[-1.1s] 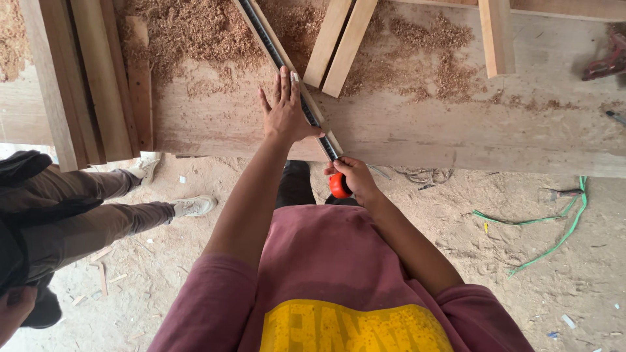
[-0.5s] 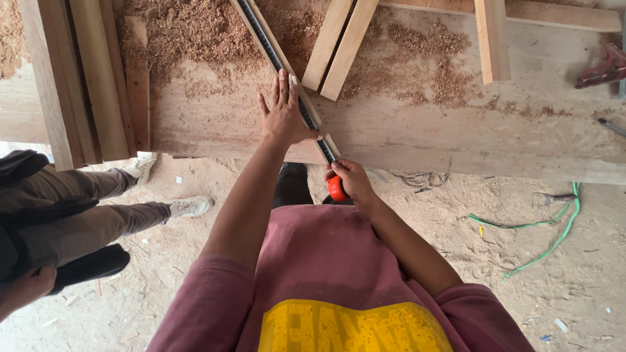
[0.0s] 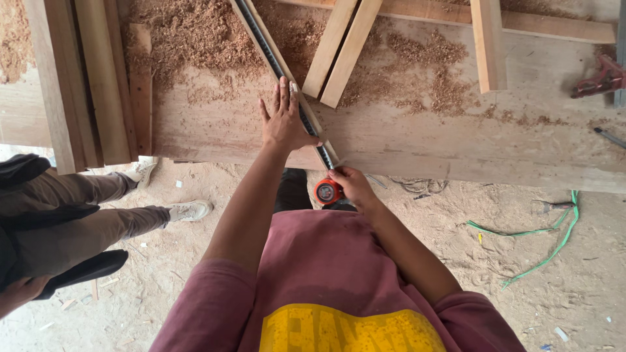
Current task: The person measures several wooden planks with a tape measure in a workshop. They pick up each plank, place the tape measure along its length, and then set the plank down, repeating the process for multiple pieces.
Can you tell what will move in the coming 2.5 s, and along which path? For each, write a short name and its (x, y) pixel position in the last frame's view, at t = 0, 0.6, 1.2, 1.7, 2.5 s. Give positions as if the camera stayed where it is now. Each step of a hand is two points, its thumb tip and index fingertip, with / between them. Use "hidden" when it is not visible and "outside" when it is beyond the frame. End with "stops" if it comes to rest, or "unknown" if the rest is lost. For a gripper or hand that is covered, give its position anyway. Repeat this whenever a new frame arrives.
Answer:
orange tape measure: (329, 192) (338, 192) (344, 193) (337, 180) (336, 178)
left hand: (321, 148)/(292, 86) (326, 146)/(309, 88) (334, 166)/(312, 102) (329, 167)/(305, 102) (332, 167)/(304, 102)
right hand: (327, 166)/(322, 171) (330, 163)/(324, 174) (334, 170)/(330, 173) (459, 122)/(445, 130) (608, 96)/(621, 77)

